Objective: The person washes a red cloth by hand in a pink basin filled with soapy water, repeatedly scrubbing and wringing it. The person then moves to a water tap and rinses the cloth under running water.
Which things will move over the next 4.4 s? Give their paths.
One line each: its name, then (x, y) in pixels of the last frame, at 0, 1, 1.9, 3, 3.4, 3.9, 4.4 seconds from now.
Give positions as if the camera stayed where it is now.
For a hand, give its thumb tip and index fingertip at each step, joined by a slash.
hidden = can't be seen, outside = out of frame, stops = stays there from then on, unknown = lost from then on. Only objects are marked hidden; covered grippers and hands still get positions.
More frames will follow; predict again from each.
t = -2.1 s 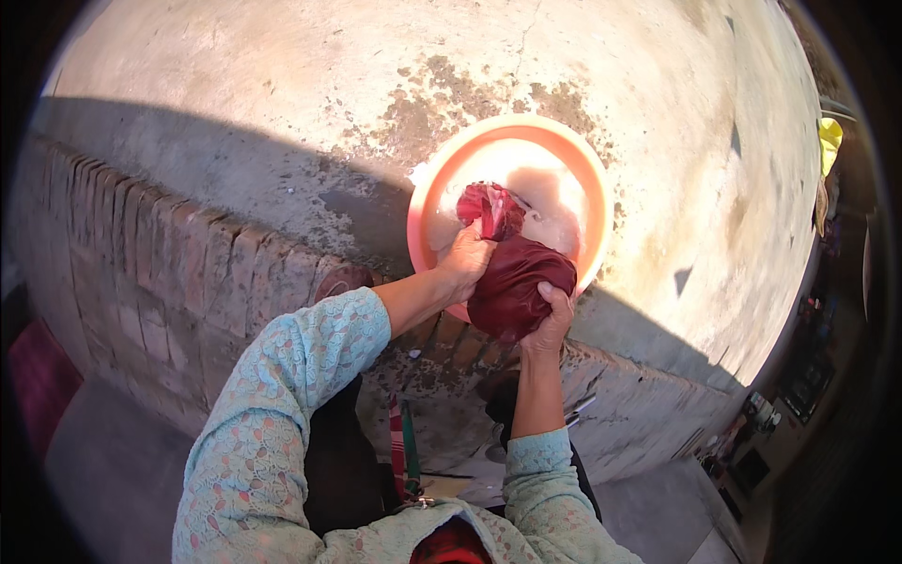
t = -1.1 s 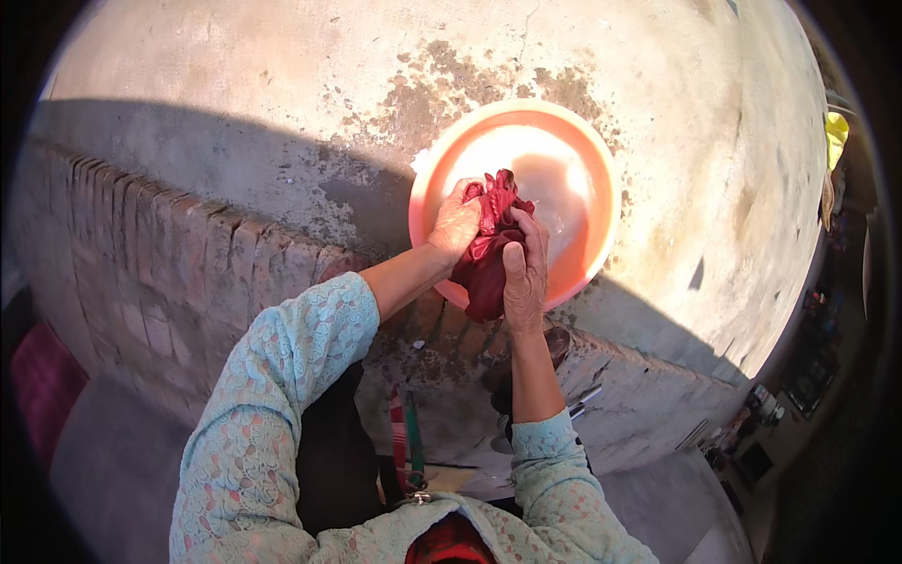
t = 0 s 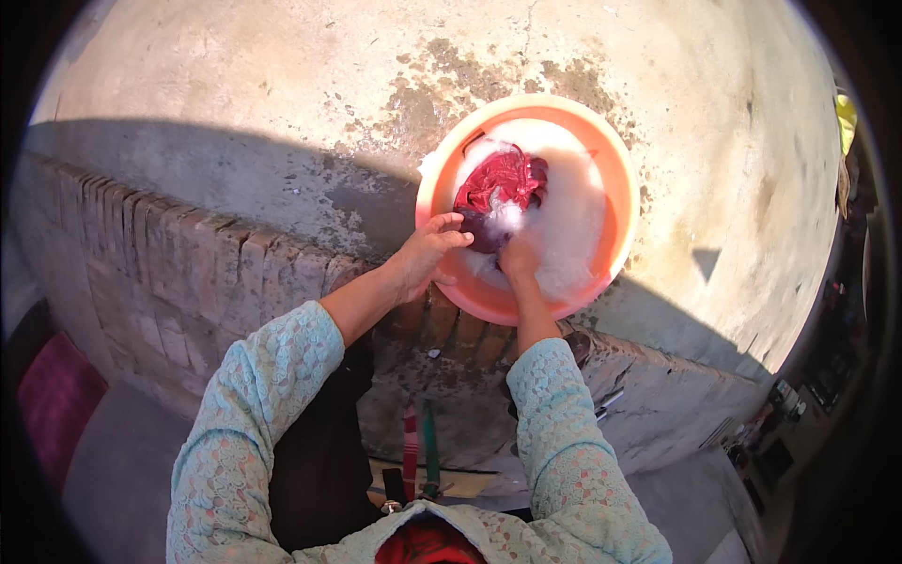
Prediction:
red cloth: (500, 193) (646, 315) (694, 449) (736, 425) (723, 418) (677, 473) (680, 499)
left hand: (474, 234)/(468, 221) (641, 293)/(654, 274) (702, 408)/(716, 402) (725, 446)/(715, 420) (709, 461)/(696, 435) (675, 563)/(705, 441) (428, 502)/(474, 366)
right hand: (507, 243)/(509, 228) (709, 324)/(694, 281) (671, 478)/(721, 443) (752, 422)/(751, 379) (739, 402)/(731, 363) (713, 459)/(710, 389) (718, 519)/(729, 478)

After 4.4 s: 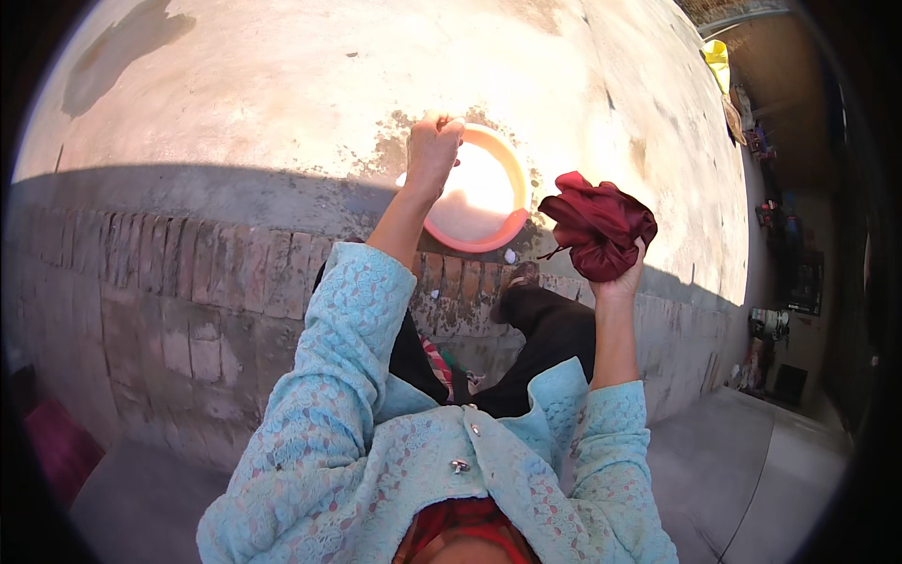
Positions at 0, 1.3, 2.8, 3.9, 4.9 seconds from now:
red cloth: (600, 226) hidden (608, 130) (660, 37) hidden
left hand: (463, 125)/(461, 124) (444, 136)/(446, 135) (188, 280)/(176, 265) (172, 496)/(167, 491) unknown

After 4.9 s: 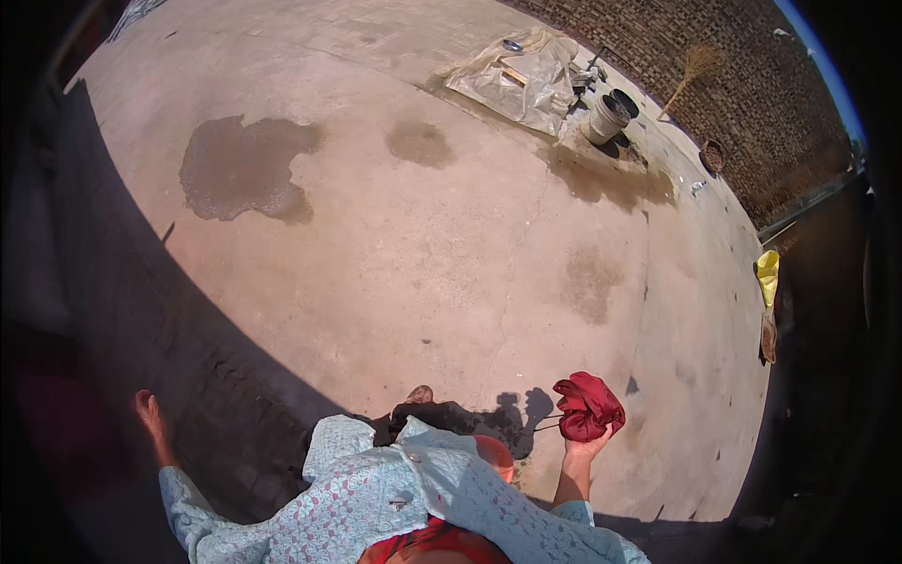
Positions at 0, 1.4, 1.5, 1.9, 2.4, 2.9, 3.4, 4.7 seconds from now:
red cloth: hidden (669, 238) (676, 231) (696, 249) (706, 227) (725, 219) (722, 205) (698, 132)
left hand: (147, 401)/(145, 396) (401, 164)/(396, 166) (415, 162)/(411, 164) (519, 112)/(515, 112) (538, 120)/(533, 119) (584, 128)/(580, 128) (602, 117)/(597, 117) (638, 116)/(634, 116)

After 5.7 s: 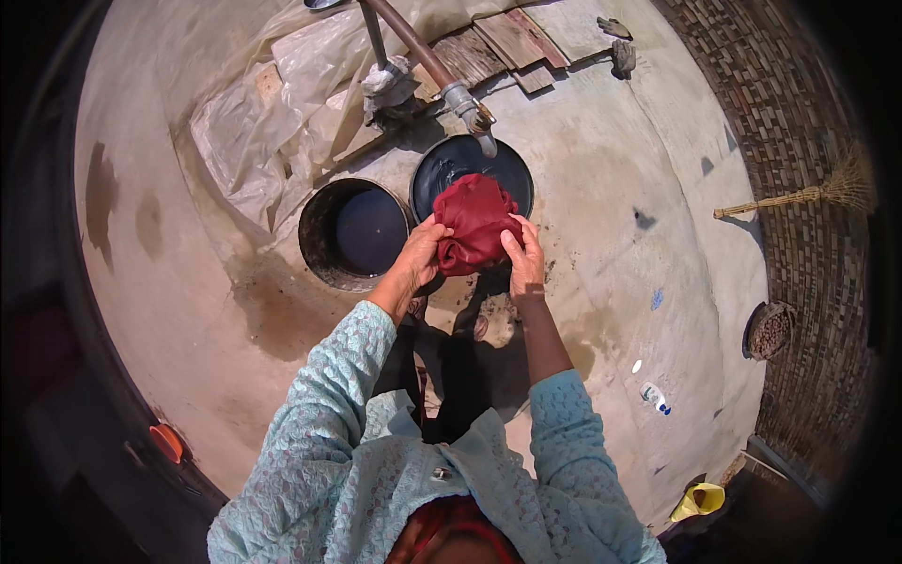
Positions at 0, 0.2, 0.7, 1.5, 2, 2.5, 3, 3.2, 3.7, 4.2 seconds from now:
red cloth: (474, 223) (477, 216) (472, 198) (472, 199) (468, 197) (481, 198) (523, 203) (516, 195) (480, 199) (470, 206)
left hand: (453, 228)/(460, 210) (453, 216)/(460, 197) (455, 216)/(444, 192) (450, 235)/(455, 213) (458, 227)/(458, 207) (444, 242)/(440, 224) (466, 205)/(479, 175) (452, 199)/(454, 189) (449, 213)/(445, 199) (450, 212)/(454, 204)
right hand: (503, 234)/(508, 217) (519, 214)/(508, 207) (491, 218)/(511, 197) (469, 244)/(473, 223) (478, 228)/(477, 223) (523, 215)/(517, 195) (578, 192)/(550, 169) (573, 188)/(554, 170) (491, 227)/(494, 196) (466, 236)/(469, 205)

